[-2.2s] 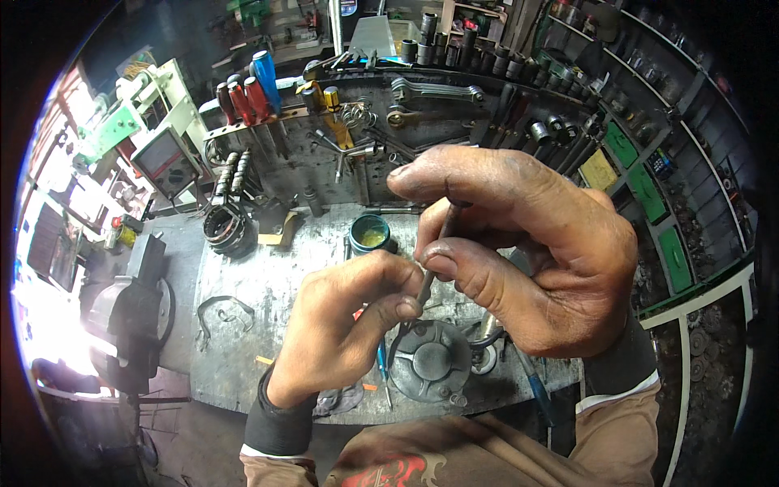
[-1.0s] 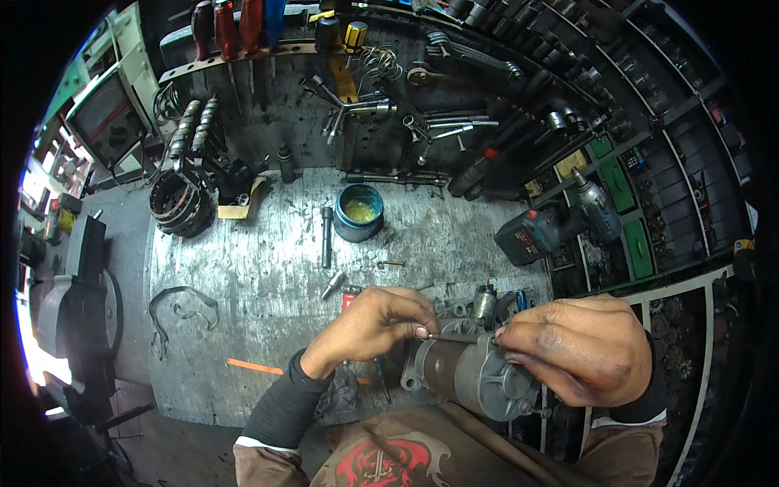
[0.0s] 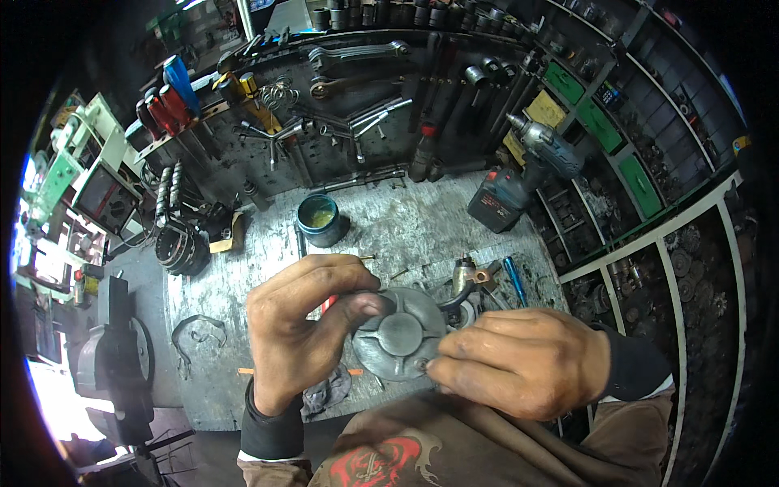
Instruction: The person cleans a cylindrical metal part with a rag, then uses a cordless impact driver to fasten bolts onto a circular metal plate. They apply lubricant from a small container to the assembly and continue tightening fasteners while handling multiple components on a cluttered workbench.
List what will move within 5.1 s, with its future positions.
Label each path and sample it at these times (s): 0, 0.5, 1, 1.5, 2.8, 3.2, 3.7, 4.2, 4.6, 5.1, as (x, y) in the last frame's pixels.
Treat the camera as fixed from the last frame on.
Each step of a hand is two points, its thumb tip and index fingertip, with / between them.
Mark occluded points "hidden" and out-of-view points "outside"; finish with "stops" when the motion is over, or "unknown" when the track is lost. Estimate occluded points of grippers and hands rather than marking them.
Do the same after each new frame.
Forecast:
grey starter motor: (402, 334) (402, 334) (402, 334) (402, 334) (402, 334) (402, 334) (414, 318) (416, 312) (397, 334) (401, 330)
cordless impact driver: (526, 170) (526, 170) (526, 170) (526, 168) (472, 207) (409, 194) (407, 198) (395, 197) (362, 204) (560, 353)
long steel through bolt: (371, 312) (358, 301) (332, 306) (332, 306) hidden hidden hidden hidden hidden hidden
left hand: (380, 303)/(372, 285) (361, 297)/(353, 285) (319, 313)/(302, 260) (237, 290)/(239, 266) (358, 277)/(365, 241) (397, 355)/(342, 236) (434, 362)/(387, 273) (435, 365)/(383, 264) (367, 286)/(367, 244) (436, 360)/(450, 323)
right hand: (455, 392)/(445, 366) (431, 390)/(424, 369) (489, 278)/(490, 256) (524, 173)/(525, 156) (533, 262)/(420, 198) (515, 242)/(405, 214) (517, 264)/(442, 220) (506, 235)/(400, 215) (487, 247)/(333, 232) (594, 387)/(509, 336)

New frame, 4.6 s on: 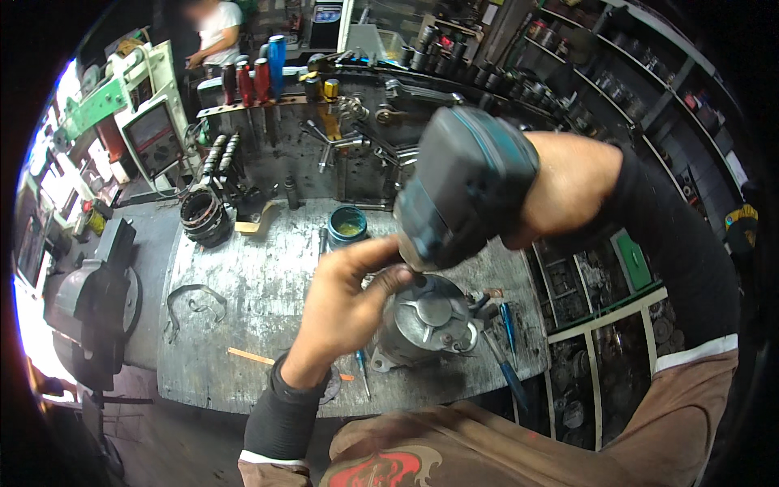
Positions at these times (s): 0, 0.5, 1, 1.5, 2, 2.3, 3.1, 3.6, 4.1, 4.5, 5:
grey starter motor: (422, 323) (427, 319) (432, 316) (436, 313) (438, 317) (438, 317) (437, 323) (431, 317) (432, 313) (430, 314) (425, 317)
cordless impact driver: (465, 189) (571, 270) (562, 290) (554, 292) (550, 315) (551, 312) (549, 220) (497, 208) (501, 210) (495, 201) (508, 204)
left hand: (408, 276)/(415, 243) (463, 338)/(481, 304) (454, 354)/(470, 293) (452, 379)/(445, 254) (453, 379)/(449, 258) (452, 376)/(446, 256) (447, 330)/(457, 253) (454, 334)/(435, 252) (457, 340)/(429, 276) (457, 340)/(436, 276) (456, 343)/(441, 279)
right hand: (516, 251)/(417, 213) (591, 345)/(534, 298) (586, 372)/(520, 307) (577, 363)/(519, 310) (595, 375)/(541, 324) (587, 369)/(530, 328) (562, 287)/(506, 235) (532, 272)/(451, 228) (531, 261)/(469, 223) (531, 257)/(452, 225) (552, 262)/(490, 225)

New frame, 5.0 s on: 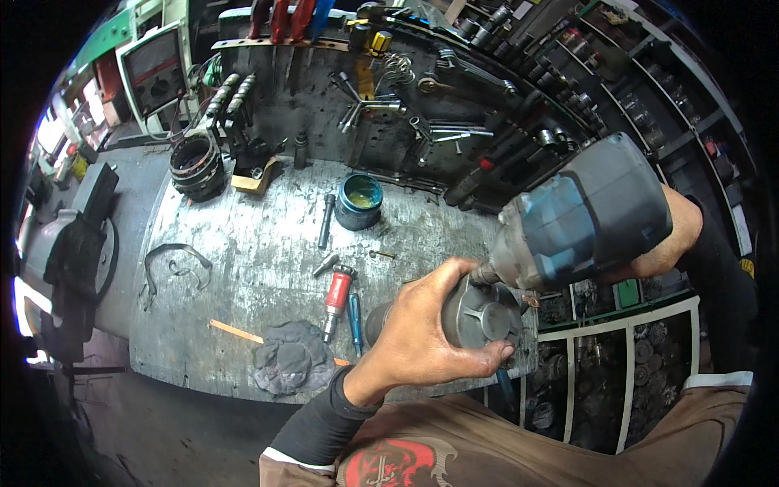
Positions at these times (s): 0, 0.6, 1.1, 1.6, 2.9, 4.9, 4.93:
cordless impact driver: (578, 217) (595, 203) (552, 229) (523, 228) (707, 305) hidden hidden
large blue-handled screwdriver: (506, 326) (506, 326) (506, 326) (506, 326) (504, 153) (497, 216) (492, 220)
left hand: (497, 351)/(486, 278) (517, 315)/(500, 247) (488, 395)/(426, 266) (444, 316)/(429, 294) (503, 271)/(513, 241) (530, 252)/(521, 208) (529, 256)/(521, 214)
right hand: (614, 287)/(569, 238) (601, 256)/(571, 216) (543, 239)/(549, 212) (524, 234)/(513, 223) unknown

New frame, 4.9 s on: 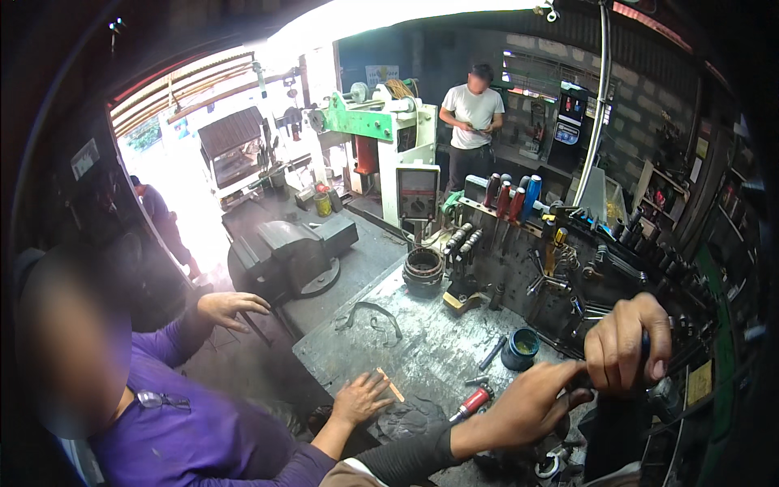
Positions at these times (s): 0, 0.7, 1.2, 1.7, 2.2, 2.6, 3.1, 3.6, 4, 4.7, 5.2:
large blue-handled screwdriver: (587, 375) (599, 374) (592, 379) (595, 383) (607, 429) (606, 434) (611, 410) (626, 399) (621, 387) (620, 405) (607, 414)
left hand: (585, 389)/(589, 363) (580, 396)/(587, 378) (574, 400)/(585, 384) (562, 407)/(579, 389) (547, 438)/(564, 429) (543, 438)/(557, 431) (532, 434)/(564, 421) (607, 443)/(631, 382) (595, 421)/(609, 364) (617, 437)/(642, 398) (581, 460)/(617, 417)
right hand: (616, 340)/(614, 332) (667, 319)/(639, 337) (676, 301)/(640, 338) (665, 316)/(643, 341) (691, 374)/(656, 357) (649, 380)/(637, 348) (640, 427)/(634, 372) (594, 434)/(646, 387) (612, 423)/(652, 384) (597, 430)/(622, 379) (593, 414)/(596, 404)

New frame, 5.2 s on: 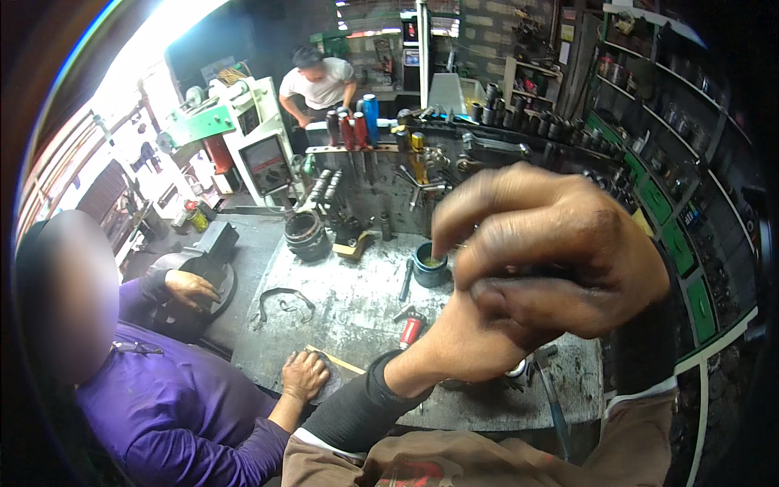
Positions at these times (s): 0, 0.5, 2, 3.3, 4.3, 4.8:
grey starter motor: hidden (486, 326) (464, 337) stops
large blue-handled screwdriver: (525, 278) (479, 280) (563, 275) (564, 264) (545, 282) (441, 295)
claw hammer with blue grip: (550, 396) hidden (685, 88) (557, 374) (566, 386) (566, 386)
left hand: (534, 349)/(550, 288) (510, 340)/(498, 264) (574, 237)/(552, 259) (591, 248)/(569, 247) (509, 350)/(511, 312) (425, 324)/(414, 290)
right hand: (495, 297)/(497, 283) (567, 243)/(526, 246) (701, 158)/(672, 113) (563, 380)/(563, 360) (635, 365)/(630, 289) (526, 361)/(533, 355)

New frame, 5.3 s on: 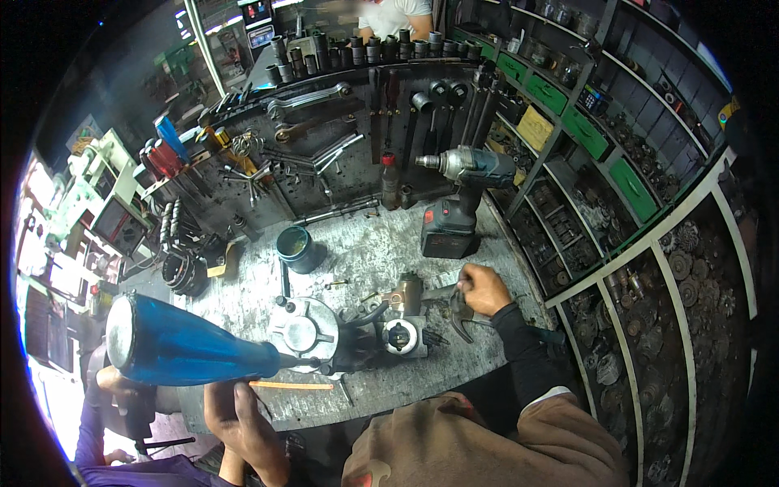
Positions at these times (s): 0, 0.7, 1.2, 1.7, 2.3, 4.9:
large blue-handled screwdriver: (201, 349) (201, 349) (201, 349) (201, 349) (201, 349) (259, 364)
dark strip of sandpaper: (443, 290) (483, 313) (467, 308) (398, 296) (194, 250) hidden
left hand: (243, 385)/(239, 368) (478, 347)/(465, 316) (443, 353)/(433, 342) (323, 390)/(307, 349) (142, 335)/(105, 337) (358, 333)/(315, 280)
right hand: (462, 284)/(466, 281) (502, 308)/(494, 292) (486, 276)/(480, 257) (652, 242)/(633, 130) (305, 266)/(242, 239) (167, 309)/(288, 341)

